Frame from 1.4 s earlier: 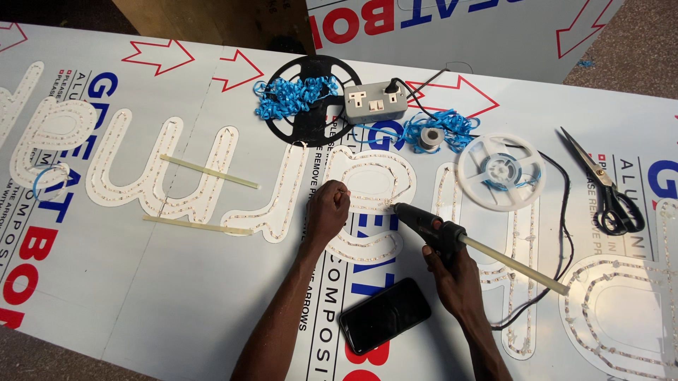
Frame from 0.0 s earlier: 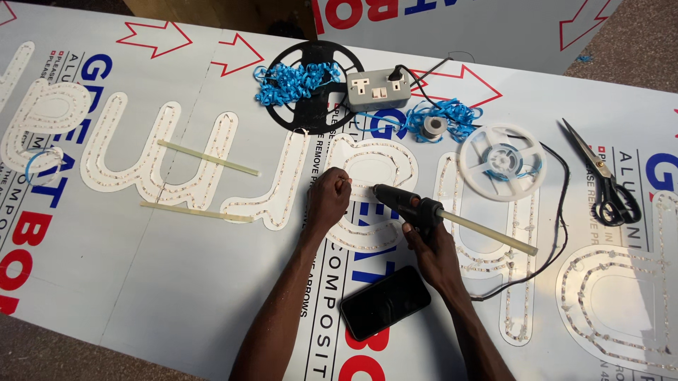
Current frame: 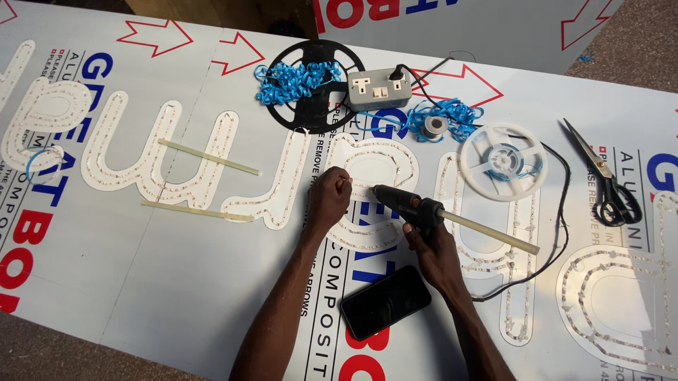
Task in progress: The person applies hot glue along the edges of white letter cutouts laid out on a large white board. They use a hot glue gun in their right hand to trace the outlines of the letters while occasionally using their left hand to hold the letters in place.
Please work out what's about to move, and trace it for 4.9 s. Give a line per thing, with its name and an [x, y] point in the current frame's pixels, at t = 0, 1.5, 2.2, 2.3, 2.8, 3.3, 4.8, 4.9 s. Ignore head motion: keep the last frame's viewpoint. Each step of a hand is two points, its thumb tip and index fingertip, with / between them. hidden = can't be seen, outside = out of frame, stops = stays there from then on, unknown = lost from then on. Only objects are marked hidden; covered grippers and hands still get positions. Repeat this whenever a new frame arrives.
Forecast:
black hot glue gun: [411, 206] [435, 207] [479, 217] [478, 216] [464, 213] [465, 212] [439, 215] [439, 217]
left hand: [347, 180]/[346, 182] [347, 180]/[346, 183] [404, 182]/[401, 177] [404, 182]/[401, 178] [400, 187]/[400, 189] [398, 186]/[398, 189] [321, 152]/[324, 153] [322, 155]/[326, 154]
right hand: [406, 225]/[414, 229] [427, 228]/[436, 231] [468, 231]/[471, 223] [465, 230]/[466, 222] [453, 226]/[455, 216] [454, 227]/[458, 214] [425, 228]/[438, 236] [430, 233]/[440, 239]

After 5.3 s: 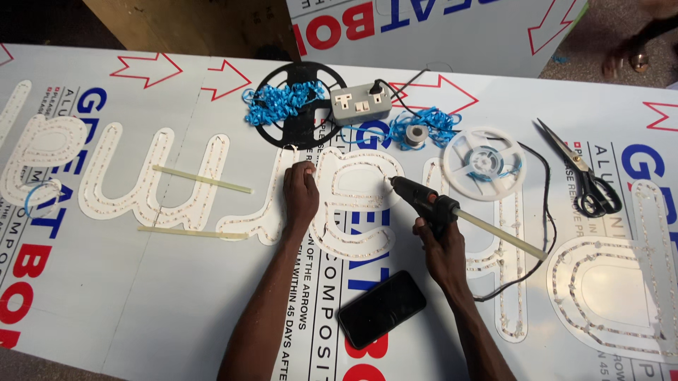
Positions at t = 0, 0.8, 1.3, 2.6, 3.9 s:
black hot glue gun: [426, 203] [418, 195] [434, 189] [420, 184] [409, 182]
left hand: [308, 171]/[314, 169] [310, 170]/[315, 167] [316, 171]/[319, 167] [326, 166]/[332, 161] [334, 173]/[344, 167]
right hand: [418, 218]/[426, 222] [411, 212]/[418, 215] [424, 201]/[428, 200] [411, 197]/[419, 199] [401, 194]/[408, 201]

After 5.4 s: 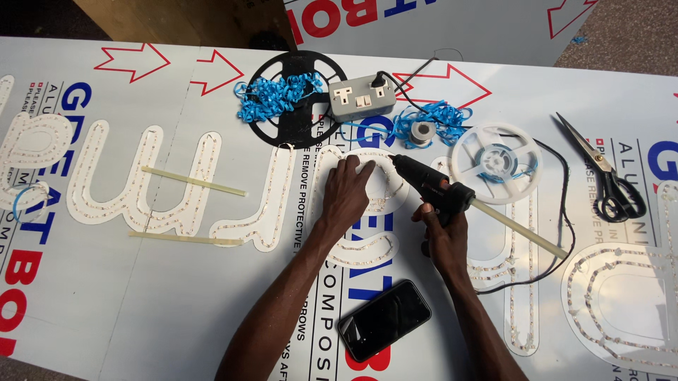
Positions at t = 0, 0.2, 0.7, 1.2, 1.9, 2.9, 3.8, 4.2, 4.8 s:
black hot glue gun: [434, 187] [437, 188] [431, 192] [396, 177] [401, 171] [399, 169] [426, 174] [409, 170] [389, 166]
left hand: [358, 185]/[372, 165] [358, 181]/[372, 167] [341, 161]/[344, 157] [316, 163]/[319, 173] [319, 166]/[326, 168] [327, 170]/[327, 172] [295, 165]/[303, 157] [329, 163]/[340, 152] [330, 167]/[343, 160]
right hand: [423, 201]/[422, 197] [426, 202]/[425, 200] [424, 207]/[422, 201] [393, 194]/[397, 186] [395, 186]/[402, 181] [394, 184]/[402, 189] [414, 194]/[422, 178] [404, 188]/[408, 187] [382, 182]/[392, 186]

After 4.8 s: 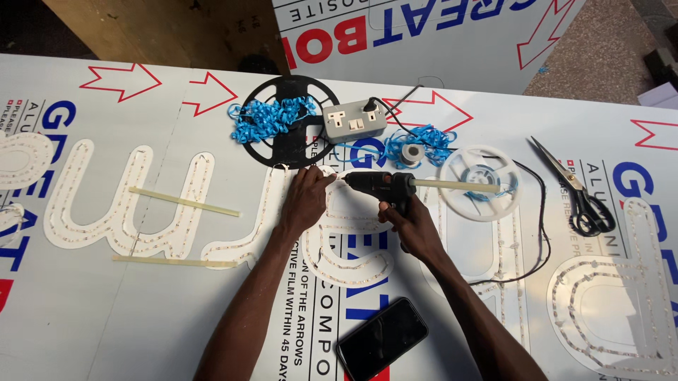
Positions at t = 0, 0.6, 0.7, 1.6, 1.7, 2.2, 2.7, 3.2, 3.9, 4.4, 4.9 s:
black hot glue gun: [383, 186] [359, 180] [358, 179] [353, 180] [353, 183] [369, 204] [387, 211] [384, 214] [391, 217] [394, 215] [400, 211]
left hand: [323, 187]/[335, 180] [300, 173]/[305, 169] [299, 172]/[305, 170] [303, 174]/[308, 170] [302, 174]/[308, 171] [282, 170]/[294, 164] [315, 193]/[314, 183] [314, 189]/[315, 190] [280, 186]/[285, 189] [295, 187]/[297, 199] [326, 189]/[329, 186]
right hand: [378, 202]/[387, 205] [352, 195]/[364, 200] [351, 195]/[365, 200] [348, 195]/[360, 201] [348, 200]/[360, 204] [364, 221]/[372, 219] [381, 224]/[384, 222] [378, 229]/[382, 225] [388, 234]/[387, 222] [389, 230]/[388, 220] [397, 229]/[398, 220]

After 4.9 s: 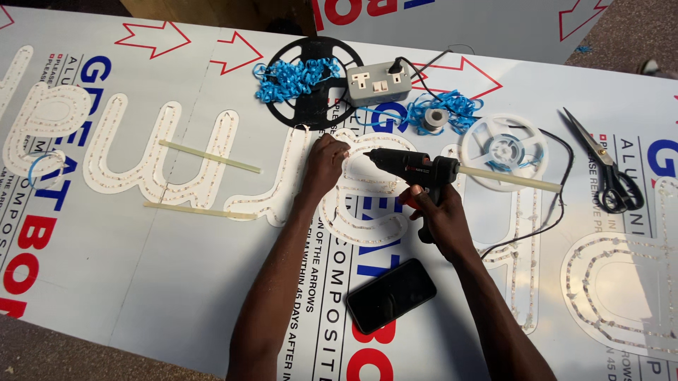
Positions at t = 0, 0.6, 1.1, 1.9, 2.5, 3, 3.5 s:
black hot glue gun: [418, 169] [423, 170] [399, 166] [385, 163] [394, 155] [408, 150] [424, 152]
left hand: [346, 150]/[349, 148] [297, 122]/[304, 126] [289, 135]/[293, 138] [315, 139]/[318, 146] [306, 144]/[315, 142] [315, 140]/[318, 145] [305, 142]/[312, 137]
right hand: [414, 185]/[416, 178] [416, 184]/[415, 177] [396, 181]/[398, 180] [378, 178]/[389, 187] [385, 171]/[393, 173] [401, 162]/[406, 163] [416, 164]/[420, 166]

